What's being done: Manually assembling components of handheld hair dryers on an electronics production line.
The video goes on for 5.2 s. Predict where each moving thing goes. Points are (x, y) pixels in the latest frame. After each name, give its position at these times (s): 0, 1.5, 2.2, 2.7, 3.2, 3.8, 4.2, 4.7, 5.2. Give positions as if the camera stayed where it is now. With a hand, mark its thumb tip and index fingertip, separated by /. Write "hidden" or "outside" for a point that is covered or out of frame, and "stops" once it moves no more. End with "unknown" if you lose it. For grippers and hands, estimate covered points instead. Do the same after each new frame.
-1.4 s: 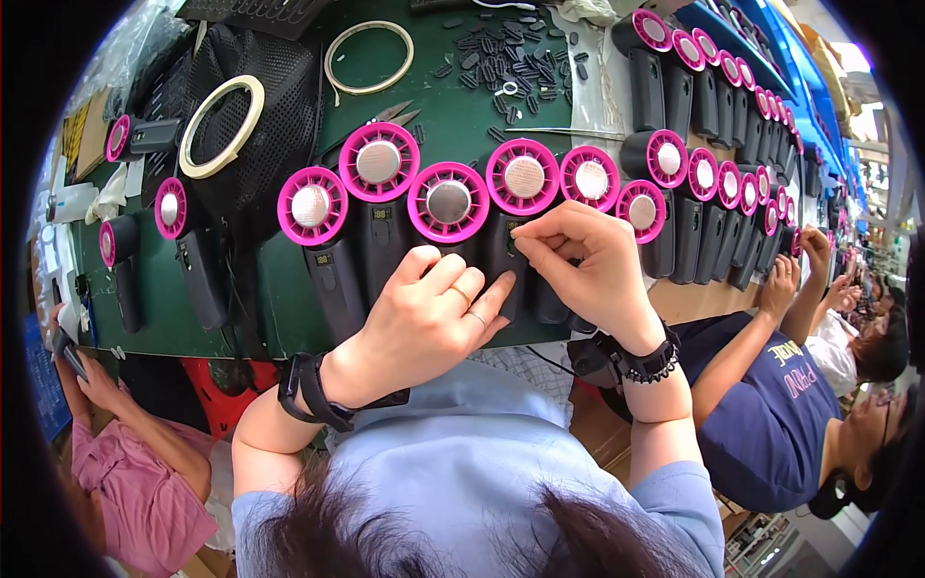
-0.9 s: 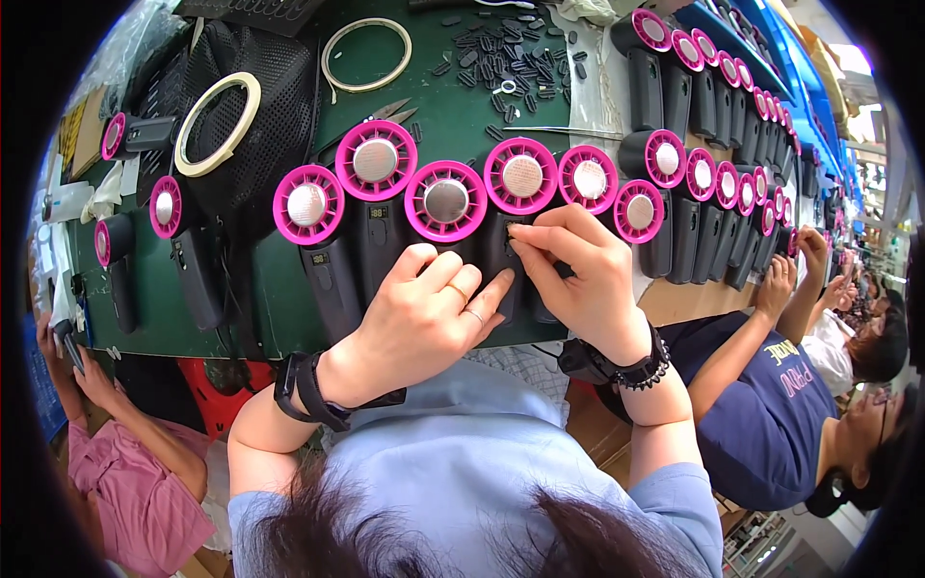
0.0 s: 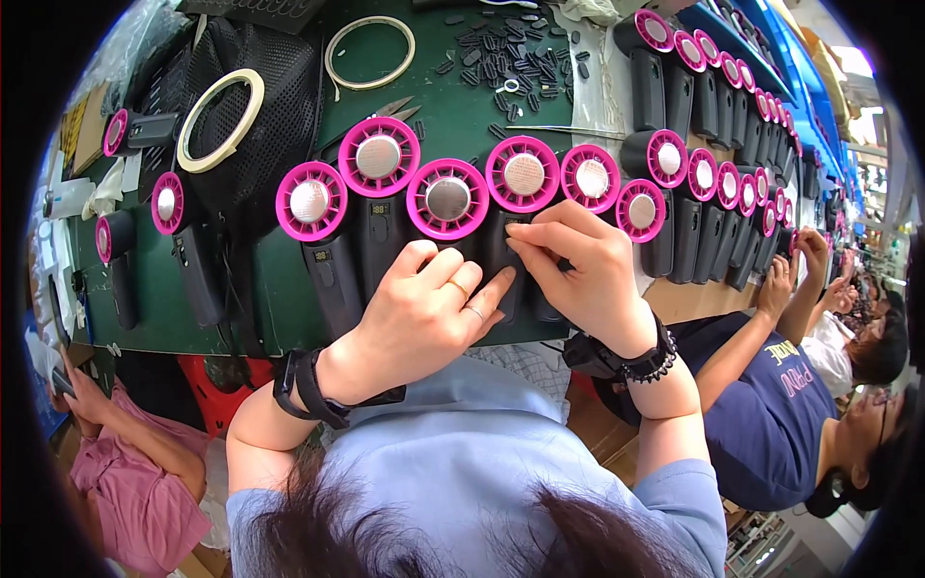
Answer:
black handheld dryer with pink ring: (515, 217) (515, 217) (515, 217) (515, 217) (515, 217) (515, 217) (515, 217) (534, 200) (577, 271)
left hand: (484, 316)/(502, 273) (482, 296)/(503, 236) (487, 293)/(496, 239) (490, 289)/(495, 238) (491, 292)/(494, 240) (490, 295)/(493, 245) (452, 287)/(448, 268) (430, 306)/(418, 280) (422, 320)/(417, 306)
right hand: (520, 241)/(520, 232) (526, 273)/(515, 239) (521, 268)/(512, 231) (528, 259)/(513, 227) (532, 254)/(519, 230) (535, 254)/(522, 233) (488, 278)/(545, 201) (501, 248)/(592, 181) (591, 291)/(524, 216)

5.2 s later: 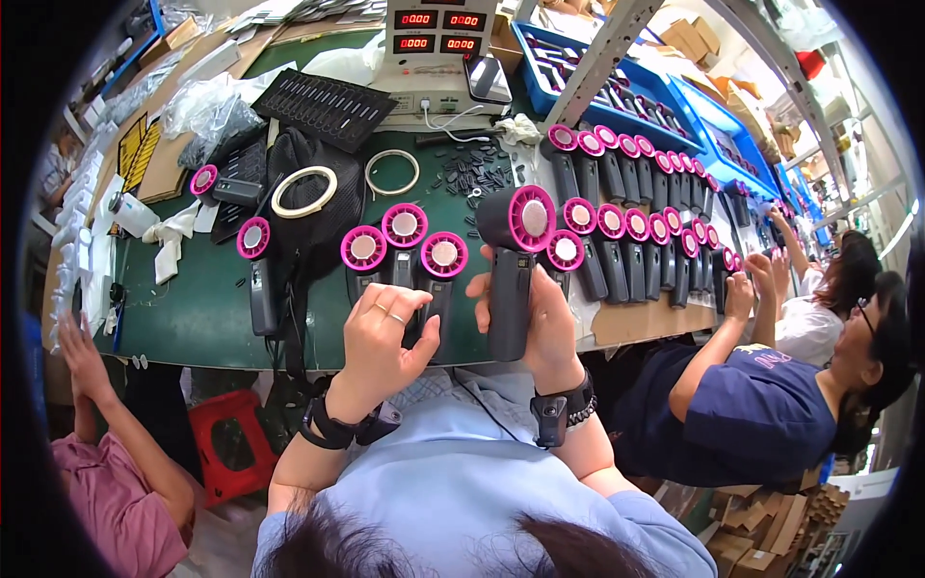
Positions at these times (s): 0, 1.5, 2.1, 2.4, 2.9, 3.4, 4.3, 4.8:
black handheld dryer with pink ring: (515, 263) (485, 283) (473, 290) (469, 292) (452, 268) (371, 276) (206, 312) (199, 305)
left hand: (430, 320)/(427, 301) (497, 240)/(502, 209) (479, 246)/(486, 209) (483, 266)/(488, 210) (439, 227)/(445, 185) (394, 321)/(382, 271) (206, 320)/(217, 316) (199, 309)/(211, 306)
right hand: (523, 269)/(484, 246) (493, 280)/(461, 274) (486, 295)/(449, 284) (486, 302)/(446, 289) (458, 303)/(432, 273) (378, 325)/(378, 261) (502, 316)/(481, 293) (511, 305)/(494, 292)

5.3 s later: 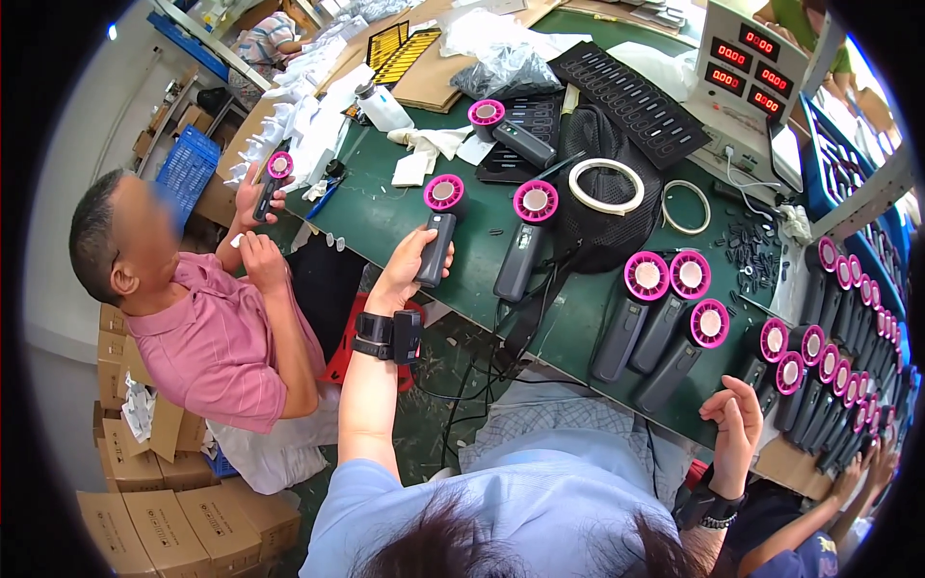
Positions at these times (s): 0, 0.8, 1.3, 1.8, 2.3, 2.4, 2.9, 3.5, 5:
black handheld dryer with pink ring: (439, 227) (427, 215) (429, 197) stops
black handheld dryer with pink ring: (688, 354) (688, 354) (688, 354) (684, 350) (727, 354) (730, 353) (725, 350) (727, 347) (715, 350)
black handheld dryer with pink ring: (633, 312) (633, 312) (633, 312) (633, 312) (633, 312) (633, 312) (623, 304) (605, 300) (605, 307)
left hand: (431, 228)/(445, 231) (421, 207)/(429, 215) (467, 230)/(447, 194) (644, 368)/(649, 348) (634, 347)/(637, 327) (623, 332)/(617, 310) (630, 328)/(595, 305) (602, 320)/(602, 303) (592, 325)/(602, 301)
right hand: (730, 399)/(722, 378) (729, 400)/(722, 381) (724, 394)/(726, 373) (654, 359)/(710, 337) (704, 364)/(745, 321) (715, 368)/(746, 320) (721, 365)/(747, 322) (721, 362)/(747, 317) (730, 352)/(734, 319)

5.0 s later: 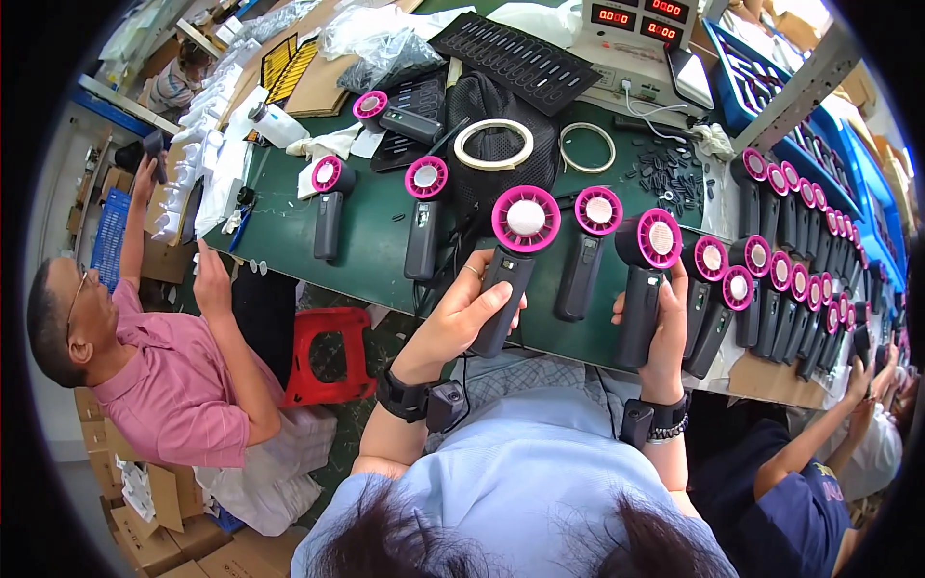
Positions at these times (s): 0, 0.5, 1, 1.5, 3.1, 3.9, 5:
black handheld dryer with pink ring: (646, 282) (645, 284) (643, 286) (649, 283) (365, 210) stops
black handheld dryer with pink ring: (510, 264) (502, 261) (500, 263) (507, 263) (337, 208) stops
black handheld dryer with pink ring: (587, 249) (587, 249) (587, 249) (587, 249) (587, 249) (580, 253) (548, 253)
left hand: (504, 286)/(513, 260) (498, 280)/(506, 254) (496, 280)/(504, 255) (497, 264)/(507, 250) (351, 227)/(328, 201) (591, 276)/(557, 252) (533, 277)/(543, 243)
right hand: (664, 280)/(662, 247) (662, 281)/(661, 247) (661, 282)/(659, 248) (662, 281)/(660, 249) (356, 254)/(388, 204) (760, 343)/(758, 321) (745, 332)/(741, 312)

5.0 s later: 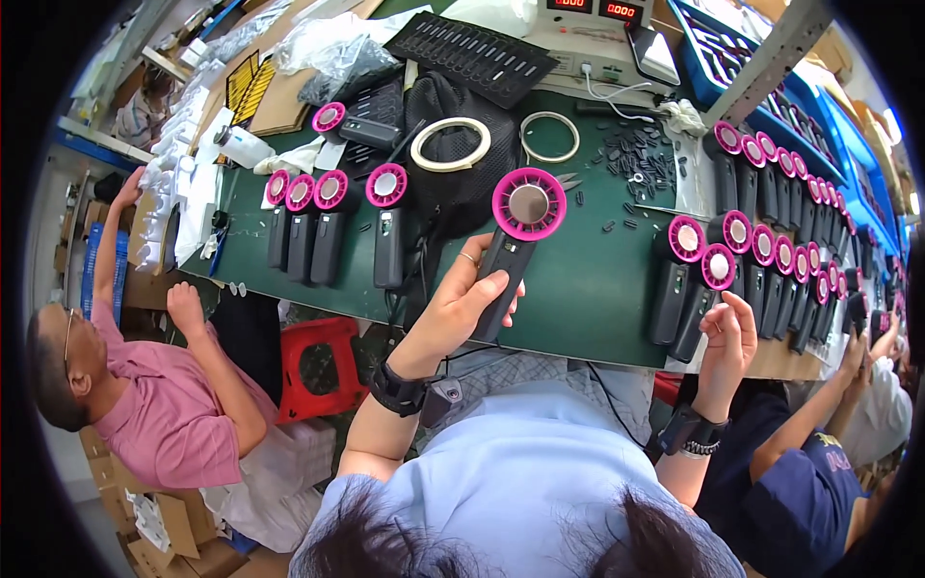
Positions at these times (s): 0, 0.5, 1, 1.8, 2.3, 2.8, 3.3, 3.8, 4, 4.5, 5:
black handheld dryer with pink ring: (512, 250) (487, 243) (476, 250) (318, 292) (327, 313) (351, 295) (361, 245) (355, 243) (348, 247) stops
small black oval button cap: (364, 227) (364, 227) (364, 227) (364, 227) (372, 223) (382, 218) (395, 212) (420, 212) (400, 213) (394, 228) (389, 227)
left hand: (499, 275)/(509, 239) (478, 269)/(487, 234) (466, 257)/(477, 240) (323, 302)/(322, 278) (354, 339)/(331, 303) (373, 323)/(356, 288) (379, 271)/(357, 242) (371, 271)/(341, 241) (410, 280)/(382, 253) (420, 270)/(393, 248) (419, 269)/(394, 247)
right hand: (730, 311)/(725, 291) (723, 303)/(717, 283) (721, 303)/(714, 285) (440, 263)/(420, 254) (380, 236)/(378, 237) (371, 218)/(366, 211) (397, 212)/(381, 195) (423, 208)/(407, 198) (411, 209)/(400, 206) (399, 217)/(392, 214) (392, 215)/(385, 212)

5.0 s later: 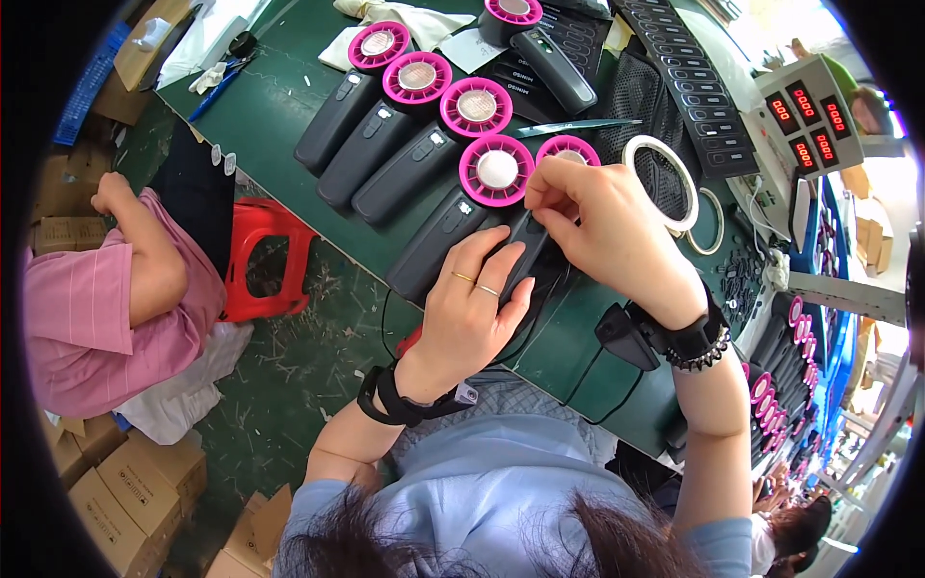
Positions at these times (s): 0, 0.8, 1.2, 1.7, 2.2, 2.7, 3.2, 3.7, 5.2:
left hand: (524, 282)/(519, 244) (523, 283)/(517, 241) (522, 282)/(519, 225) (522, 283)/(522, 225) (521, 280)/(515, 231) (521, 279)/(519, 231) (521, 279)/(520, 231) (519, 279)/(522, 227) (515, 282)/(528, 241)
right hand: (546, 207)/(542, 198) (552, 238)/(547, 218) (558, 239)/(548, 214) (567, 235)/(548, 216) (544, 242)/(537, 214) (537, 238)/(544, 213) (536, 236)/(547, 216) (536, 241)/(545, 223) (560, 262)/(548, 233)

